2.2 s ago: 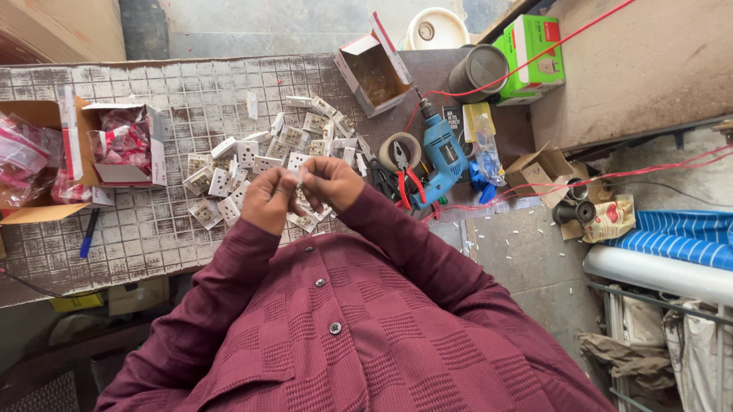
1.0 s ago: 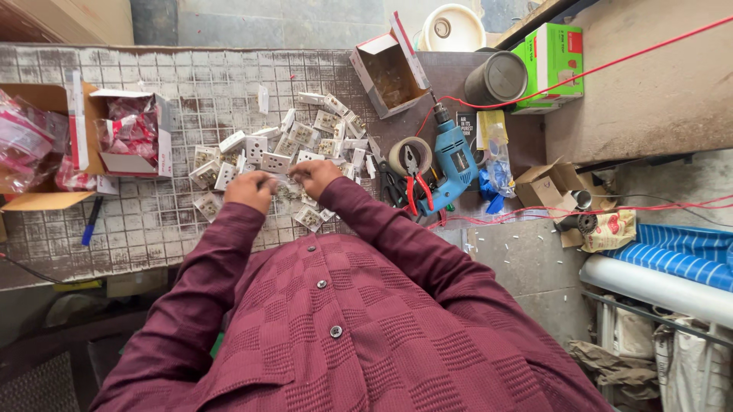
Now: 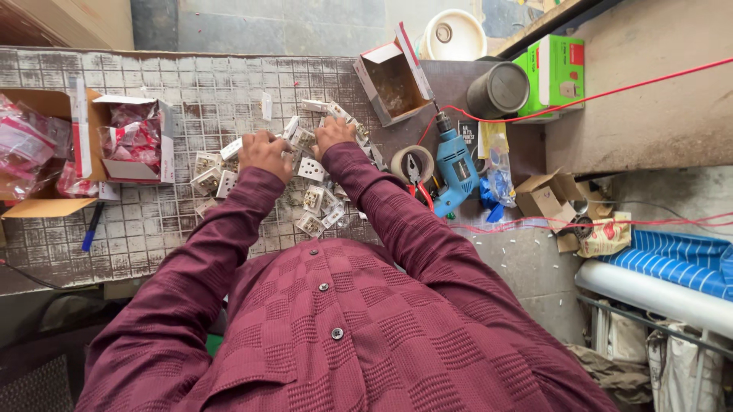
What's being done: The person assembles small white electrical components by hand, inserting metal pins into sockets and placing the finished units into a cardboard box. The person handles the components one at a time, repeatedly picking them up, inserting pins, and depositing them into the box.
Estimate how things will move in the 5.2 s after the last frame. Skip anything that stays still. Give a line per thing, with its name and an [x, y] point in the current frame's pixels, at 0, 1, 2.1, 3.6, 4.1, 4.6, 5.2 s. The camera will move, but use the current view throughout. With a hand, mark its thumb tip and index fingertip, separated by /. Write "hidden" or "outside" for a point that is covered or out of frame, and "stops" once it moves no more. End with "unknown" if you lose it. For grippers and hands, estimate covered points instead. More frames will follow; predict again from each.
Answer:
small clear plastic screw packet: hidden [322, 175] [300, 182] hidden hidden hidden hidden
left hand: [290, 159]/[285, 152] [319, 177]/[313, 179] [256, 166]/[259, 166] [265, 164]/[255, 148] [271, 153]/[263, 152] [300, 184]/[298, 184] [317, 189]/[313, 180]
right hand: [308, 147]/[315, 135] [327, 171]/[326, 172] [300, 182]/[311, 180] [346, 151]/[342, 147] [320, 177]/[315, 173] [316, 183]/[314, 175] [322, 187]/[319, 178]

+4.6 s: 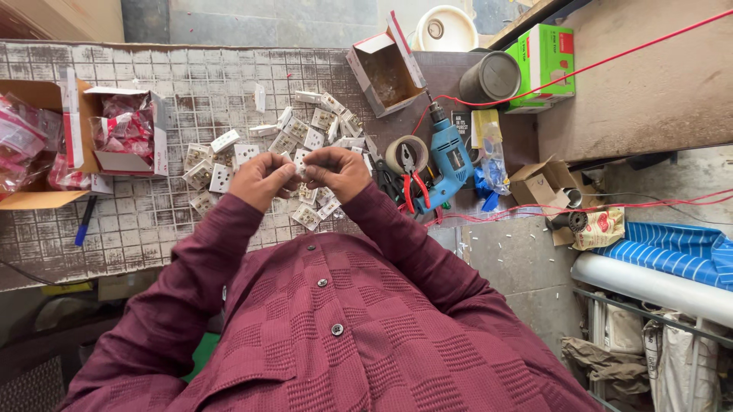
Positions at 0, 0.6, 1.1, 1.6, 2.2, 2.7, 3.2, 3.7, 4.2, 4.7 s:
small clear plastic screw packet: [299, 167] [312, 167] [310, 175] [318, 169] [303, 175] [289, 164] [296, 162] [301, 166] [295, 164] [289, 165]
left hand: [295, 170]/[293, 171] [312, 173]/[307, 164] [302, 169]/[304, 171] [309, 178]/[312, 169] [298, 178]/[302, 175] [293, 167]/[293, 164] [295, 170]/[296, 159] [300, 176]/[300, 170] [290, 165]/[294, 166] [293, 163]/[293, 168]
right hand: [311, 170]/[309, 162] [317, 172]/[314, 163] [316, 174]/[314, 172] [328, 163]/[321, 161] [311, 169]/[309, 168] [298, 169]/[292, 158] [299, 166]/[295, 149] [302, 167]/[302, 155] [297, 171]/[297, 159] [293, 166]/[292, 158]

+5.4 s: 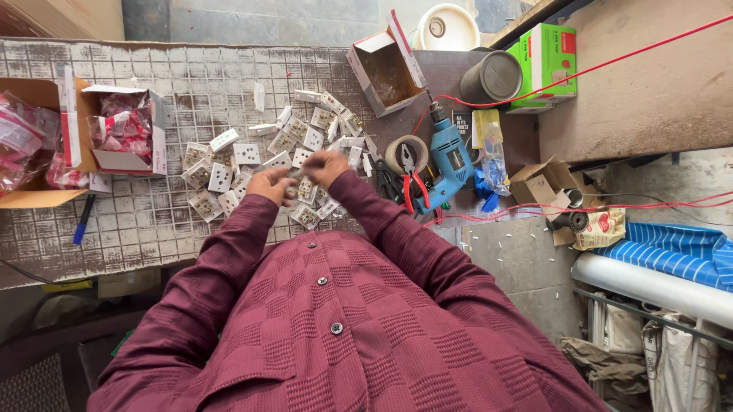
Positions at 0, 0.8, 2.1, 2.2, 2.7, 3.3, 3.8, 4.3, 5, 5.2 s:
small clear plastic screw packet: hidden hidden [299, 156] [300, 157] [300, 177] [294, 171] [291, 171] hidden hidden hidden
left hand: [287, 177]/[289, 168] [235, 136]/[232, 129] [301, 163]/[297, 155] [299, 164]/[296, 158] [283, 154]/[288, 159] [256, 169]/[257, 173] [284, 169]/[283, 172] [327, 208]/[320, 190] [315, 177]/[308, 177] [313, 176]/[306, 170]
right hand: [298, 166]/[296, 163] [317, 156]/[315, 151] [307, 157]/[306, 154] [307, 159]/[305, 156] [314, 182]/[310, 186] [292, 170]/[293, 166] [290, 170]/[284, 152] [363, 92]/[372, 77] [327, 173]/[320, 166] [321, 170]/[317, 166]

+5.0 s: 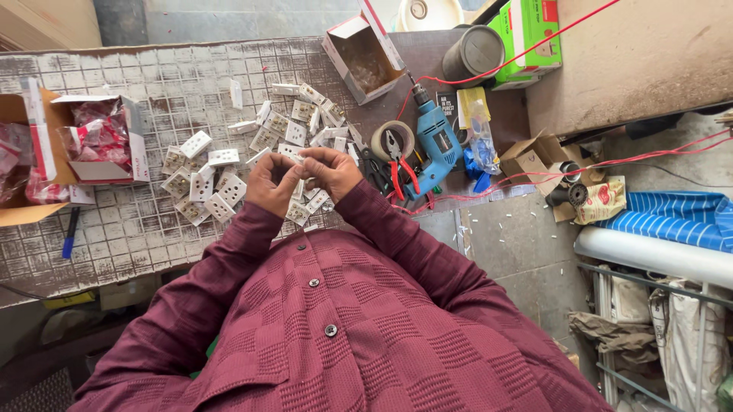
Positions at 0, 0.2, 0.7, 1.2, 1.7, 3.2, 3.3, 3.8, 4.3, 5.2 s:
small clear plastic screw packet: [299, 162] [296, 159] [287, 182] [282, 167] [282, 164] hidden hidden hidden hidden hidden
small clear plastic screw packet: hidden hidden hidden hidden hidden [311, 142] [303, 149] [293, 155] [298, 157] [286, 161]
left hand: [300, 168]/[293, 169] [296, 167]/[289, 162] [267, 149]/[269, 151] [242, 176]/[242, 181] [265, 169]/[263, 173] [294, 165]/[290, 158] [300, 161]/[294, 149] [293, 156]/[291, 154] [294, 152]/[291, 153] [274, 152]/[273, 153]
right hand: [312, 163]/[304, 157] [304, 160]/[301, 157] [299, 181]/[294, 183] [279, 168]/[281, 165] [278, 165]/[280, 162] [311, 137]/[314, 135] [308, 144]/[311, 140] [300, 160]/[299, 156] [297, 158]/[300, 156] [303, 159]/[294, 156]

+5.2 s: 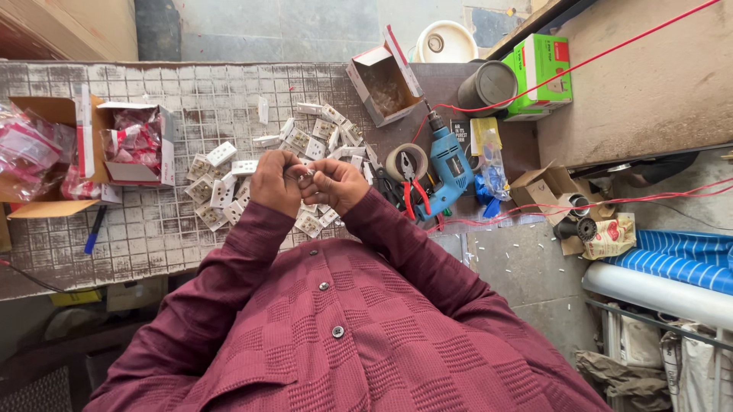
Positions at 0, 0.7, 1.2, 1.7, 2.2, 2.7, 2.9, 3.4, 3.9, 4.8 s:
small clear plastic screw packet: hidden hidden hidden hidden [329, 108] [310, 137] [324, 146] [325, 158] [310, 176] [312, 182]
left hand: [295, 166]/[293, 167] [292, 164]/[289, 168] [258, 158]/[258, 162] [307, 169]/[306, 165] [292, 152]/[289, 142] [302, 147]/[299, 138] [321, 150]/[320, 148] [320, 157]/[316, 157] [293, 154]/[292, 160] [309, 179]/[308, 171]
right hand: [320, 175]/[312, 171] [308, 177]/[302, 169] [305, 182]/[299, 171] [303, 168]/[304, 165] [327, 108]/[324, 101] [322, 134]/[322, 132] [330, 150]/[330, 145] [325, 165]/[324, 165] [321, 181]/[318, 183] [312, 177]/[316, 175]

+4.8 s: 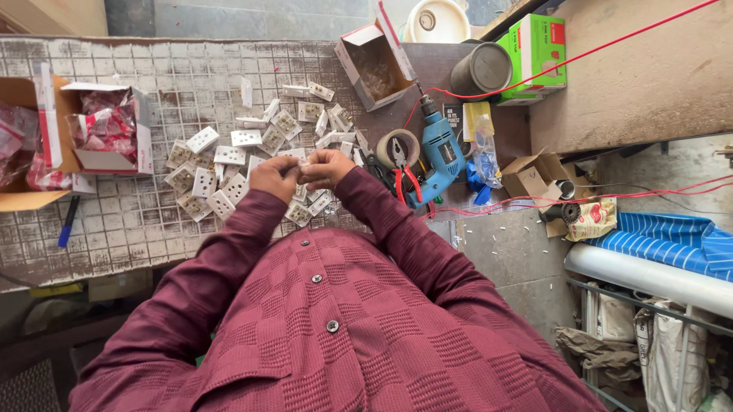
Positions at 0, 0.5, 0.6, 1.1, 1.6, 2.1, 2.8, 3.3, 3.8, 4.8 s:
small clear plastic screw packet: [301, 169] [376, 66] hidden hidden hidden hidden hidden hidden hidden hidden
small clear plastic screw packet: hidden hidden hidden [296, 140] [303, 159] [310, 182] [313, 158] [314, 161] [307, 158] [363, 80]
left hand: [297, 166]/[296, 158] [287, 138]/[293, 130] [287, 140]/[295, 135] [299, 145]/[294, 143] [301, 161]/[297, 160] [301, 174]/[303, 180] [274, 178]/[272, 180] [293, 168]/[290, 168] [306, 159]/[303, 157] [292, 169]/[287, 146]
right hand: [301, 165]/[305, 163] [363, 68]/[361, 71] [355, 84]/[359, 78] [318, 153]/[316, 149] [313, 160]/[310, 157] [318, 185]/[317, 187] [309, 151]/[311, 149] [309, 156]/[312, 150] [306, 156]/[306, 144] [356, 80]/[369, 70]

